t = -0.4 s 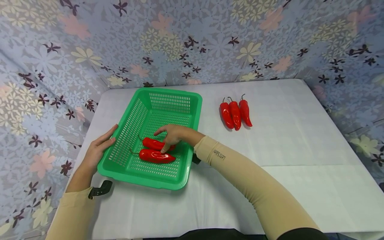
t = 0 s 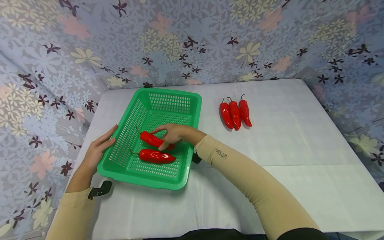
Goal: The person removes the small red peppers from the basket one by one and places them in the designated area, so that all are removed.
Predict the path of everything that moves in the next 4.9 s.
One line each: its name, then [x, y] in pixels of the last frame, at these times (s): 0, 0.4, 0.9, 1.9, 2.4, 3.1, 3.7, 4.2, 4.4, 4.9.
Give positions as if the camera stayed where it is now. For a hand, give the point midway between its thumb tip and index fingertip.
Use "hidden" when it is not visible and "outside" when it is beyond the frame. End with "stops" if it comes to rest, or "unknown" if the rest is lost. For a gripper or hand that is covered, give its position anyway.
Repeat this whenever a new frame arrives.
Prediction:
red chili pepper: [156, 141] [154, 130] [169, 111] [231, 96] [255, 97] [259, 109] stops
right hand: [160, 142] [159, 130] [173, 111] [235, 95] [259, 95] [262, 107] [262, 110] [267, 90] [263, 87] [245, 84]

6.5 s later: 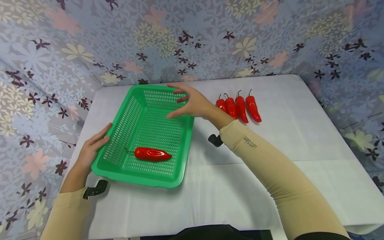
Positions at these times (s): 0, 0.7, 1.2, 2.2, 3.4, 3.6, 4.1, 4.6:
red chili pepper: [152, 155] [152, 155] [152, 155] [151, 155] [166, 121] [175, 114] [214, 101] [258, 98]
right hand: [173, 100] [154, 123] [149, 142] [150, 154] [166, 118] [177, 111] [216, 96] [258, 92]

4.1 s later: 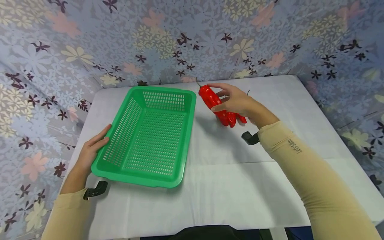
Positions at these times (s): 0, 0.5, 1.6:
red chili pepper: [212, 101] [256, 99] [266, 108]
right hand: [214, 97] [256, 92] [268, 101]

